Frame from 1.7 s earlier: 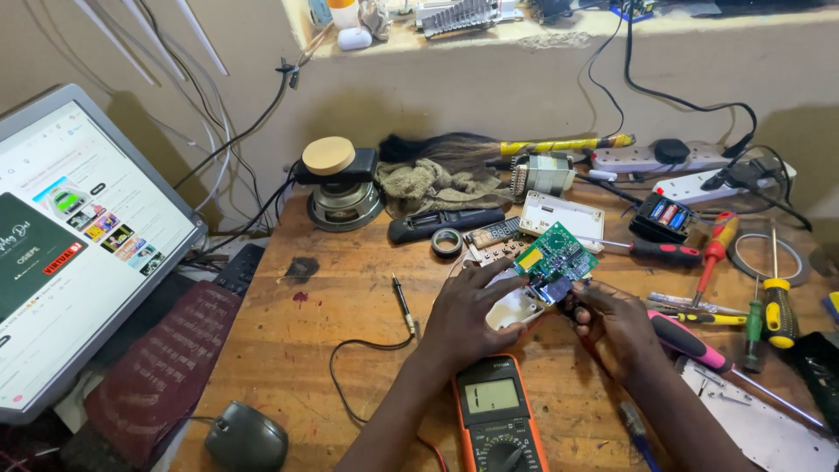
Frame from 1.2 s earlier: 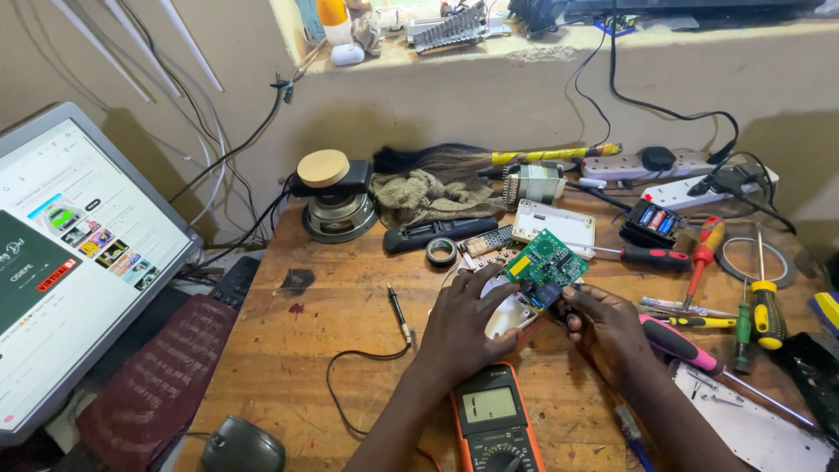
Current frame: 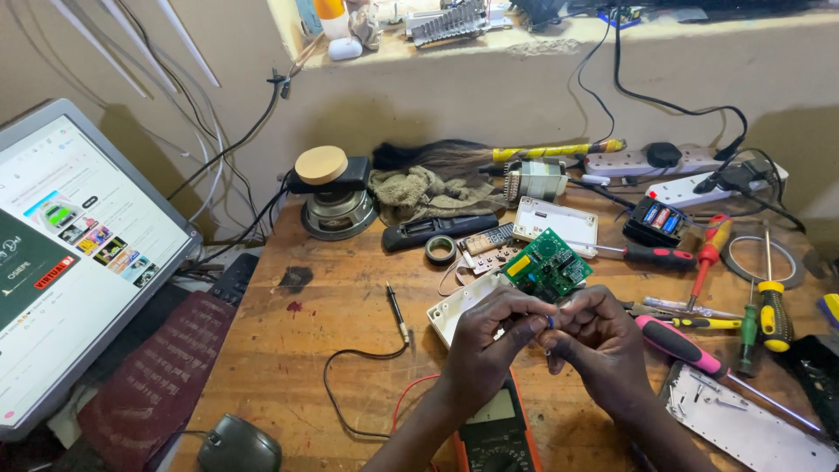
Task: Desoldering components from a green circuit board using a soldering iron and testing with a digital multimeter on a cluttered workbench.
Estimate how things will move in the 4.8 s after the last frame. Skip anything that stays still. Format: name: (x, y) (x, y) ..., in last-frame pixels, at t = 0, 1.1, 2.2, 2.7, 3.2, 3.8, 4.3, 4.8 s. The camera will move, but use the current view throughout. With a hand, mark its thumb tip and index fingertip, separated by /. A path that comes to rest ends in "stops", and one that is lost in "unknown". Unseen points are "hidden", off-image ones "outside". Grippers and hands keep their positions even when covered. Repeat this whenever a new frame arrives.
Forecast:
blue soldering iron: hidden outside outside outside outside (762, 453) stops
small blue electronic component: (551, 321) (551, 320) (621, 367) (604, 349) stops
left hand: (541, 320)/(552, 310) (545, 323)/(551, 318) (631, 377)/(625, 367) (605, 346)/(611, 367) (603, 353)/(606, 335) (598, 346)/(600, 348) stops
right hand: (547, 336)/(567, 318) (552, 334)/(567, 317) outside outside unknown

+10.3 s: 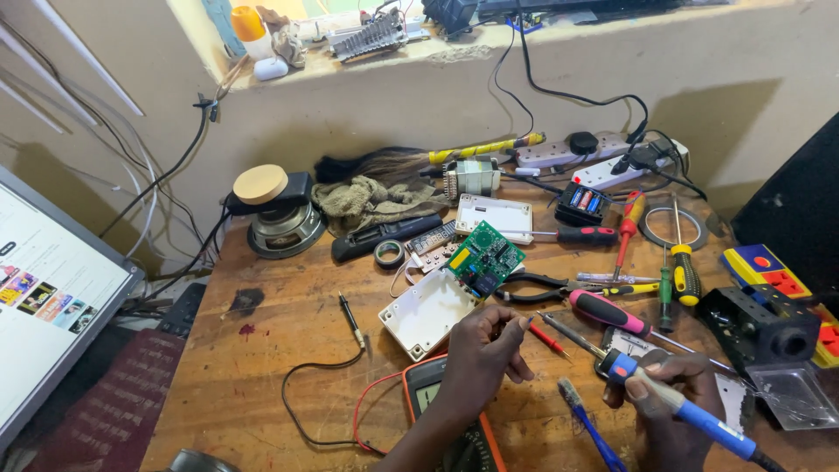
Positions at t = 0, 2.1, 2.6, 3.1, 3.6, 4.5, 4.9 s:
blue soldering iron: (657, 389) hidden hidden (821, 390) outside stops
red and yellow screwdriver: (628, 227) (628, 227) (628, 227) (628, 227) (628, 227) (638, 230) (627, 200)

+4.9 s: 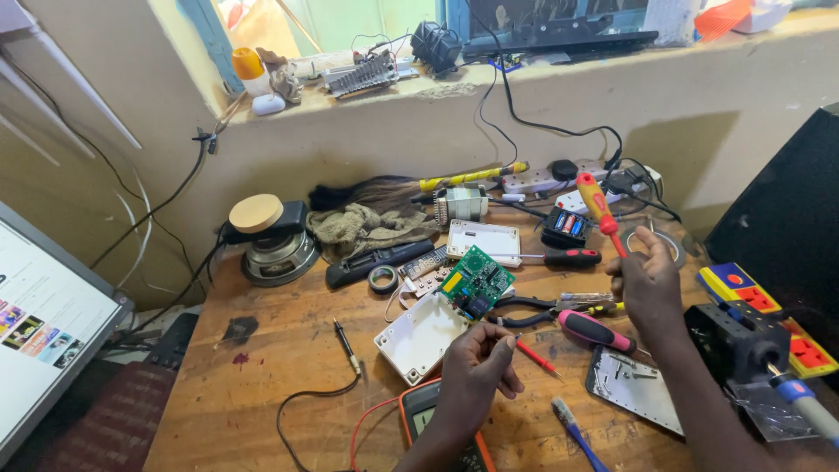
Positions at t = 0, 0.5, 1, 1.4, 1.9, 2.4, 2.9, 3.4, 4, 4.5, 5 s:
red and yellow screwdriver: (608, 224) (805, 196) outside outside outside outside hidden hidden hidden hidden hidden
left hand: (513, 339)/(517, 348) (516, 339)/(519, 347) (510, 339)/(513, 346) (511, 339)/(514, 345) (511, 341)/(513, 345) (516, 340)/(522, 348) (513, 337)/(518, 345) (506, 334)/(513, 342) (508, 338)/(505, 340) (501, 334)/(498, 332) (509, 341)/(509, 334)
right hand: (629, 260)/(637, 228) (796, 243)/(791, 218) outside outside outside (652, 269)/(644, 253) (518, 339)/(510, 332) (515, 336)/(505, 338) (509, 333)/(503, 331) (509, 333)/(500, 325) (517, 326)/(511, 328)

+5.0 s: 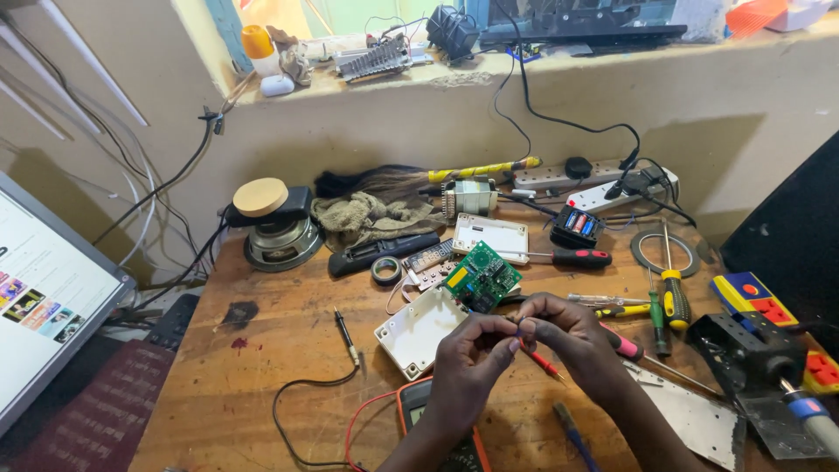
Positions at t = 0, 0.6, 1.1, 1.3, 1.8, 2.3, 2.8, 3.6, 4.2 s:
green circuit board: (481, 277) (481, 277) (481, 277) (481, 277) (481, 277) (481, 280) (472, 267) (455, 252) (460, 254)
deep white plastic case: (421, 332) (421, 332) (421, 332) (421, 332) (421, 332) (441, 338) (441, 338) (465, 332) (464, 334)
small blue electronic component: (518, 330) (522, 326) (513, 332) (515, 327) (512, 333) (484, 319) (459, 304) (453, 283) (456, 288)
left hand: (517, 339)/(517, 332) (514, 340)/(507, 331) (510, 342)/(503, 340) (512, 342)/(505, 339) (511, 344)/(504, 343) (441, 292)/(445, 264) (442, 287)/(445, 272) (441, 287)/(444, 270) (438, 286)/(439, 262)
right hand: (525, 324)/(518, 325) (538, 316)/(526, 321) (521, 320)/(515, 313) (525, 319)/(513, 309) (522, 321)/(505, 311) (490, 326)/(490, 320) (466, 313)/(462, 293) (461, 288)/(460, 279) (459, 297)/(469, 294)

